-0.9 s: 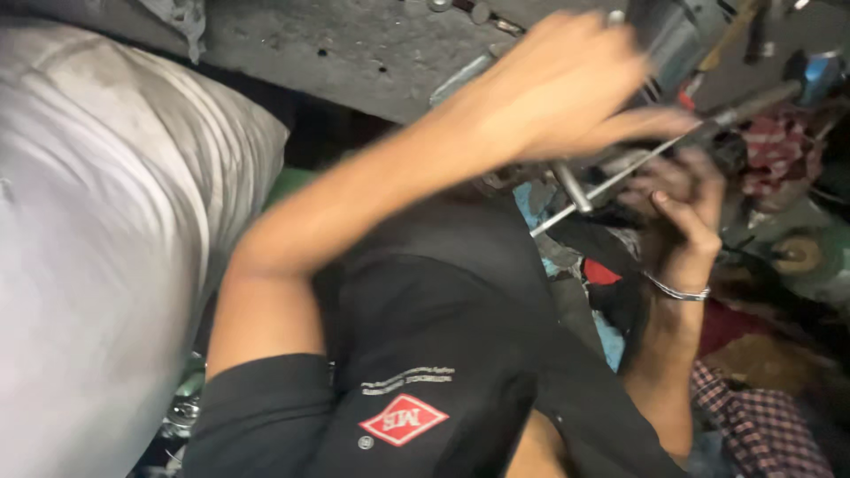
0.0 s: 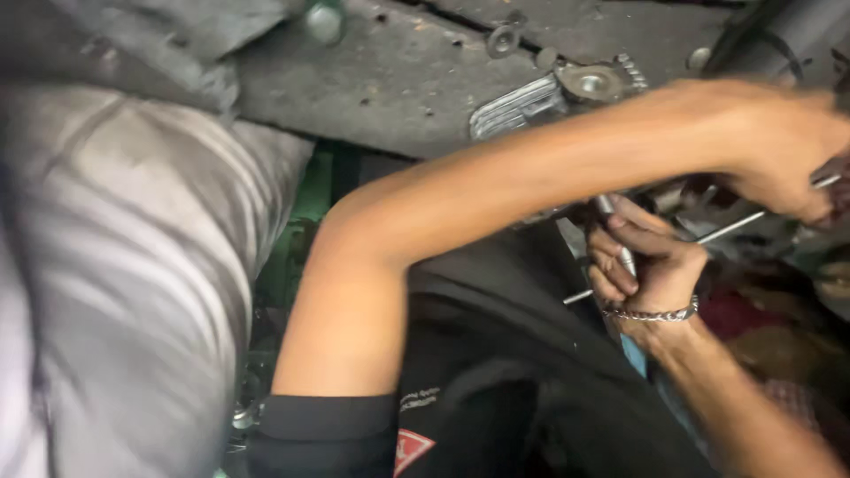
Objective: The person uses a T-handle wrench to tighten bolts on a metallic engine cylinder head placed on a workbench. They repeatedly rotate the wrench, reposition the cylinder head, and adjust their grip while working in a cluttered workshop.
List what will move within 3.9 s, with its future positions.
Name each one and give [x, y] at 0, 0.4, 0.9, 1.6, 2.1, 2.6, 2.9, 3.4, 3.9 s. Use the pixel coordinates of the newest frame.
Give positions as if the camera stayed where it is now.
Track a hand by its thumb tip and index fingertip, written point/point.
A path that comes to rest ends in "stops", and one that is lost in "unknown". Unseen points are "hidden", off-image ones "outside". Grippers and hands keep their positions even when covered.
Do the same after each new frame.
metal T-handle wrench: [627, 263] [626, 260] [565, 254] [618, 239] [568, 247] [601, 248] [619, 246] [581, 241] [576, 271]
left hand: [777, 204]/[775, 173] [691, 237]/[630, 196] [513, 270]/[508, 227] [792, 200]/[807, 130] [511, 271]/[491, 273] [649, 256]/[728, 190] [755, 217]/[751, 188] [513, 263]/[494, 256] [553, 271]/[588, 213]
right hand: [622, 219]/[600, 204] [722, 260]/[781, 194] [574, 237]/[610, 160] [632, 207]/[603, 193] [581, 249]/[606, 170] [593, 243]/[598, 204] [622, 197]/[602, 197] [594, 249]/[616, 176] [581, 251]/[606, 189]

